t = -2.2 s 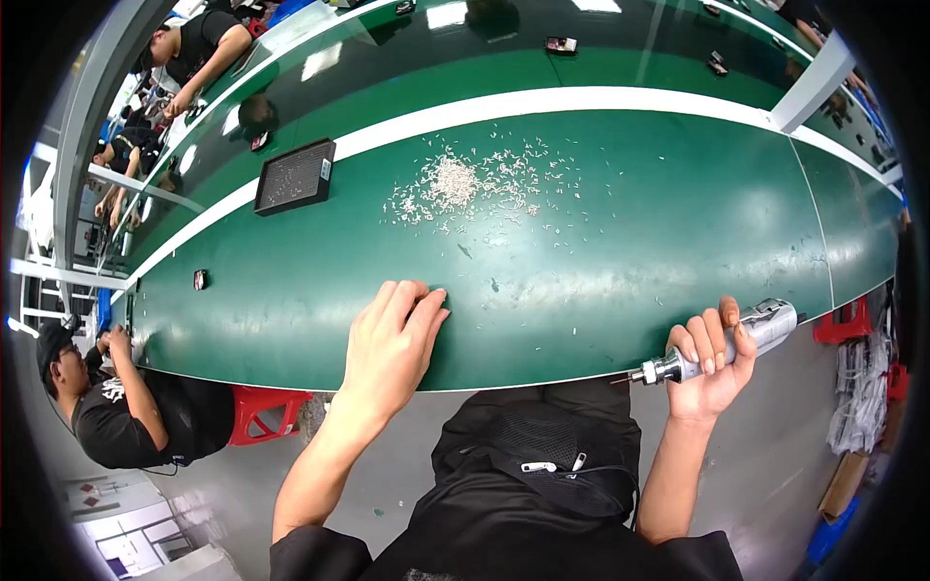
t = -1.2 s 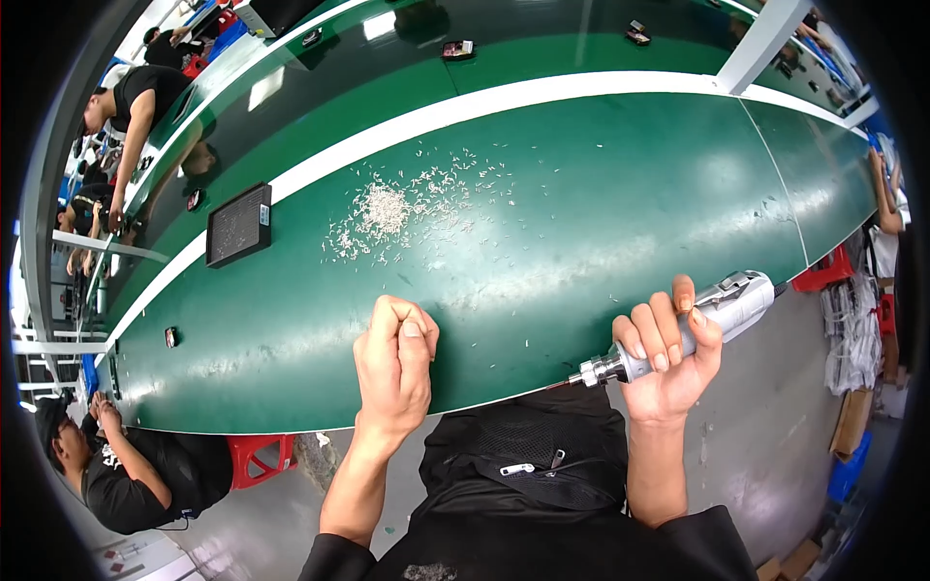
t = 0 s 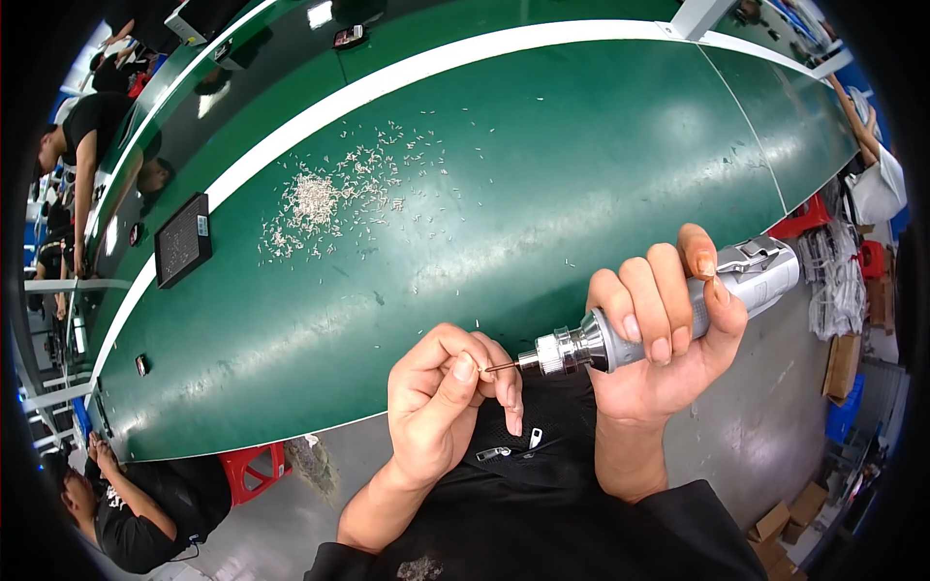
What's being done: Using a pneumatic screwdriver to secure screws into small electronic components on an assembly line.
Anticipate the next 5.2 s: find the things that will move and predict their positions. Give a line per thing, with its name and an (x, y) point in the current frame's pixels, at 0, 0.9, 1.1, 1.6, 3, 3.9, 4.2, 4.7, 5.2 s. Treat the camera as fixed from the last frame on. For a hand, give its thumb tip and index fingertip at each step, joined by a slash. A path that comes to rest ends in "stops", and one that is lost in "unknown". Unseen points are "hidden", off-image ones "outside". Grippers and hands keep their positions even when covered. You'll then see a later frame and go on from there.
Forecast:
silver-grey power screwdriver: (663, 303) (672, 304) (663, 299) (699, 269) (649, 350) (682, 325) (711, 261) (687, 245) (705, 245)
small black and red electronic component: (135, 232) (135, 232) (135, 232) (135, 232) (524, 298) (538, 331) (540, 337) (544, 336) (544, 330)
tiny silver screw: (482, 370) (534, 349) (528, 351) (593, 306) (521, 442) (550, 351) (561, 312) hidden hidden
left hand: (467, 358)/(482, 376) (518, 350)/(514, 353) (504, 351)/(505, 333) (136, 261)/(116, 268) (502, 321)/(535, 280) (509, 357)/(524, 316) (498, 369)/(522, 323) (508, 362)/(528, 322) (511, 359)/(530, 318)

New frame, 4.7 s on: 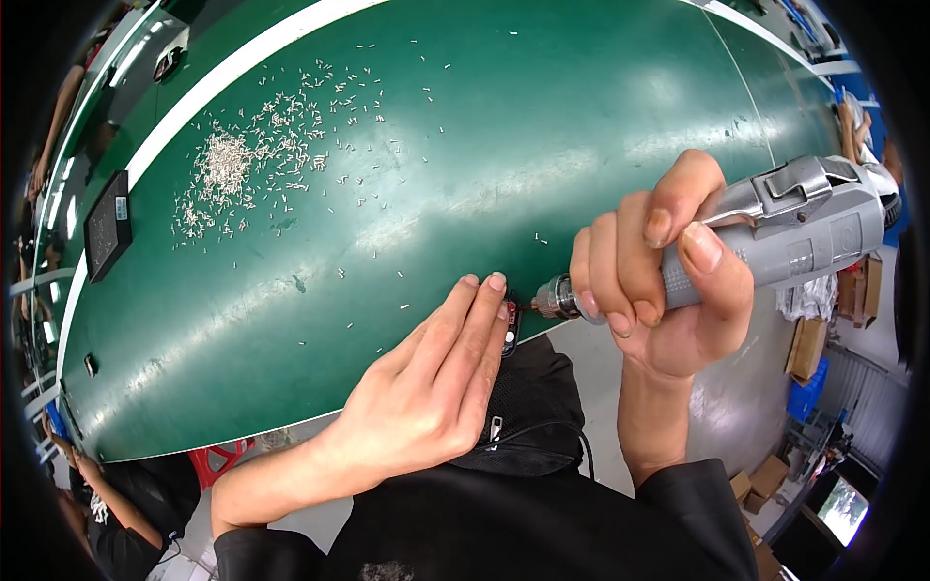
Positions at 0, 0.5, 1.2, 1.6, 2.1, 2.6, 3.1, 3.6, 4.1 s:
silver-grey power screwdriver: (727, 250) (760, 261) (688, 260) (663, 260) (672, 271) (674, 433) (661, 410) (675, 385) (672, 298)
small black and red electronic component: (509, 324) (508, 324) (125, 353) (95, 368) (95, 368) (95, 368) (95, 368) hidden hidden
tiny silver screw: hidden hidden hidden hidden (186, 276) (391, 454) (399, 450) (436, 423) (480, 368)
left hand: (463, 356)/(489, 310) (468, 353)/(491, 306) (154, 369)/(123, 348) (179, 260)/(171, 243) (195, 285)/(186, 283) (370, 444)/(383, 436) (382, 452)/(400, 439) (437, 416)/(415, 419) (94, 194)/(91, 181)
right hand: (704, 230)/(667, 227) (603, 315)/(596, 294) (712, 244)/(694, 242) (681, 239)/(665, 240) (687, 251)/(672, 249) (770, 410)/(744, 405) (763, 369)/(744, 363) (749, 357)/(731, 355) (713, 264)/(702, 264)

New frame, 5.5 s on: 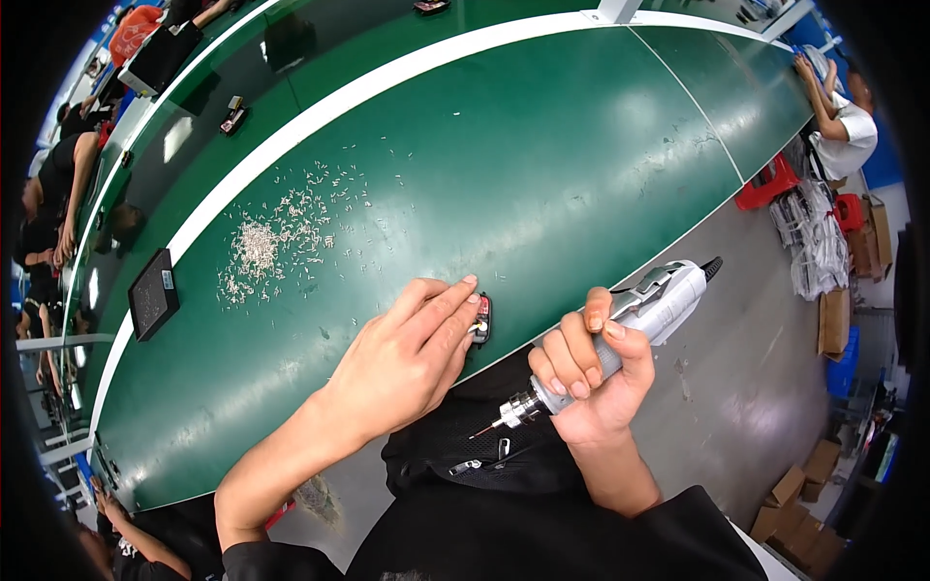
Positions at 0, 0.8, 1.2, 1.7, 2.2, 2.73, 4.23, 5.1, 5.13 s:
silver-grey power screwdriver: (610, 341) (564, 341) (663, 270) (595, 230) (575, 228) (602, 238) (601, 255) (570, 322) (569, 328)
small black and red electronic component: (480, 318) (483, 321) (485, 337) (490, 342) (492, 340) (486, 325) (137, 415) stops
left hand: (456, 340)/(476, 301) (455, 353)/(475, 313) (453, 374)/(462, 326) (443, 372)/(461, 328) (458, 373)/(461, 337) (459, 364)/(465, 330) (222, 259)/(221, 245) (377, 418)/(400, 429) (377, 422)/(406, 434)
right hand: (614, 320)/(601, 326) (525, 347)/(515, 345) (667, 268)/(644, 257) (592, 216)/(564, 204) (515, 246)/(508, 237) (495, 306)/(505, 289) (611, 228)/(601, 231) (608, 267)/(583, 276) (610, 271)/(582, 278)

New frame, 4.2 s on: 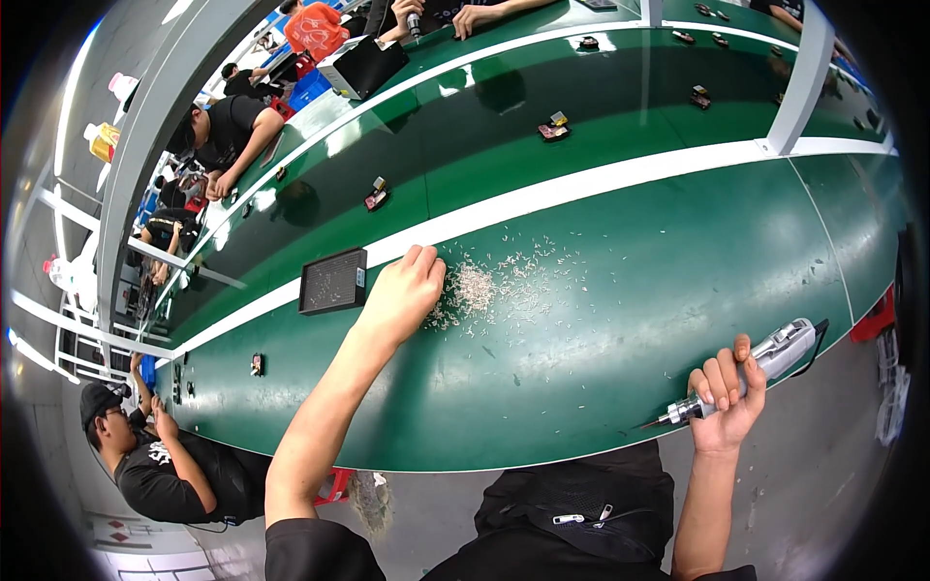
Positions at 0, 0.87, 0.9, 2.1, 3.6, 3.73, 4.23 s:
silver-grey power screwdriver: (741, 375) (722, 416) (721, 419) (714, 415) (732, 400) stops
small black and red electronic component: (376, 195) (376, 195) (376, 195) (376, 195) (332, 220) (325, 224) (422, 222)
tiny silver screw: hidden (563, 464) (567, 466) (602, 451) (624, 447) stops
left hand: (428, 281)/(431, 269) (558, 456)/(564, 470) (558, 458)/(568, 475) (602, 452)/(596, 458) (335, 224)/(333, 205) (328, 230)/(324, 210) (427, 242)/(430, 207)
right hand: (753, 355)/(746, 356) (753, 386)/(739, 388) (754, 388)/(739, 389) (739, 391)/(732, 391) stops

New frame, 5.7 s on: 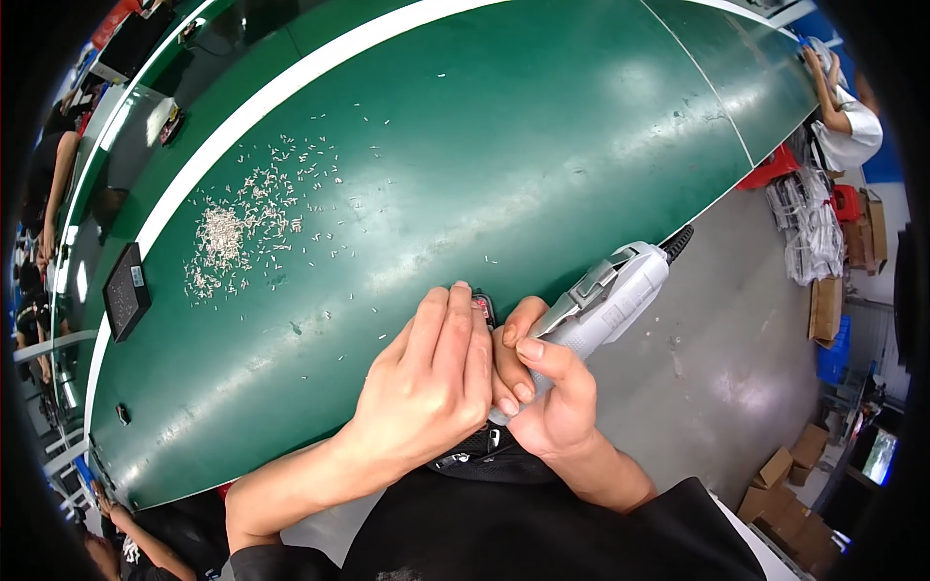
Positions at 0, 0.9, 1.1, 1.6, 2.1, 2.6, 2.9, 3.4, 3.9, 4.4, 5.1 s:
silver-grey power screwdriver: (578, 322) (618, 208) (614, 209) (611, 226) (616, 230) (613, 243) (633, 237) (696, 320) (623, 233) (628, 243) (635, 250)
small black and red electronic component: (482, 309) (460, 319) (460, 320) (460, 320) (463, 323) (463, 325) (470, 325) (376, 375) (111, 424) stops
left hand: (457, 357)/(466, 313) (453, 354)/(461, 313) (454, 352)/(460, 314) (448, 354)/(463, 310) (448, 357)/(463, 310) (449, 354)/(462, 311) (452, 356)/(462, 311) (403, 382)/(420, 339) (176, 352)/(153, 334) (193, 301)/(189, 291) (183, 324)/(180, 313)
right hand: (530, 341)/(515, 336) (607, 187)/(563, 191) (604, 189)/(559, 192) (620, 203)/(569, 205) (616, 207)/(567, 204) (585, 225)/(554, 243) (518, 255)/(523, 254) (701, 342)/(679, 311) (631, 207)/(624, 212) (646, 209)/(635, 217) (654, 218)/(643, 219)

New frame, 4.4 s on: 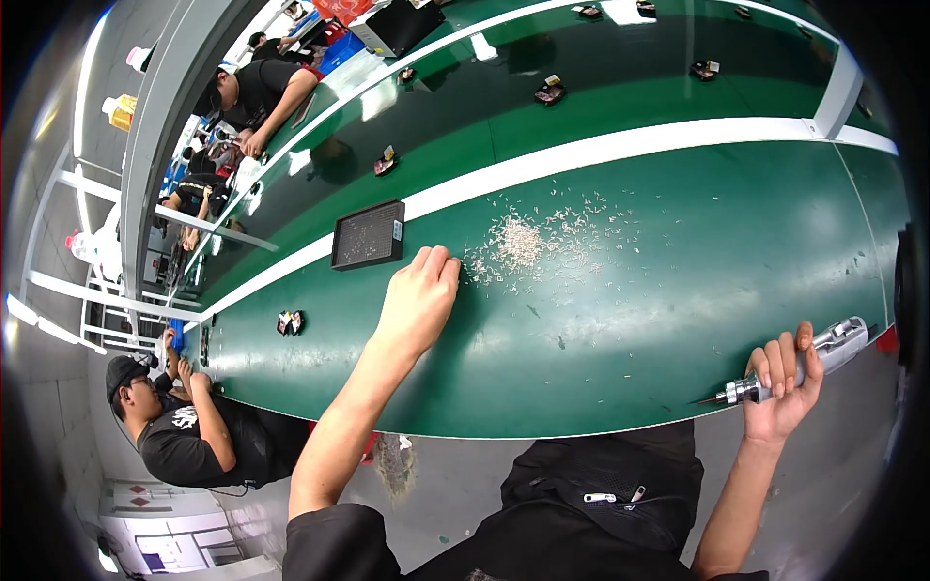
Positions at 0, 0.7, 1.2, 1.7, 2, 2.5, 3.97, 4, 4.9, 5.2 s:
silver-grey power screwdriver: (796, 363) (799, 369) (775, 412) (773, 427) (774, 413) (794, 382) (793, 409) (792, 410) (744, 414) (753, 412)
small black and red electronic component: (385, 161) (385, 161) (385, 161) (385, 161) (385, 161) (385, 161) (672, 355) (672, 355) (686, 385) (684, 388)
tiny silver screw: hidden (454, 282) (628, 441) (636, 449) (647, 436) (694, 401) (689, 451) (686, 453) (633, 463) hidden
left hand: (450, 276)/(452, 267) (446, 290)/(450, 280) (622, 432)/(630, 433) (635, 446)/(640, 450) (637, 431)/(643, 431) (358, 210)/(359, 204) (652, 379)/(698, 360) (653, 378)/(696, 358) (668, 396)/(688, 375) (661, 406)/(684, 377)
right hand: (813, 341)/(806, 346) (816, 348)/(810, 348) (817, 395)/(803, 394) (819, 409)/(806, 405) (808, 392)/(799, 388) (813, 354)/(807, 358) (801, 398)/(797, 399) (800, 401)/(795, 401) (723, 411)/(714, 409) (729, 410)/(721, 406)

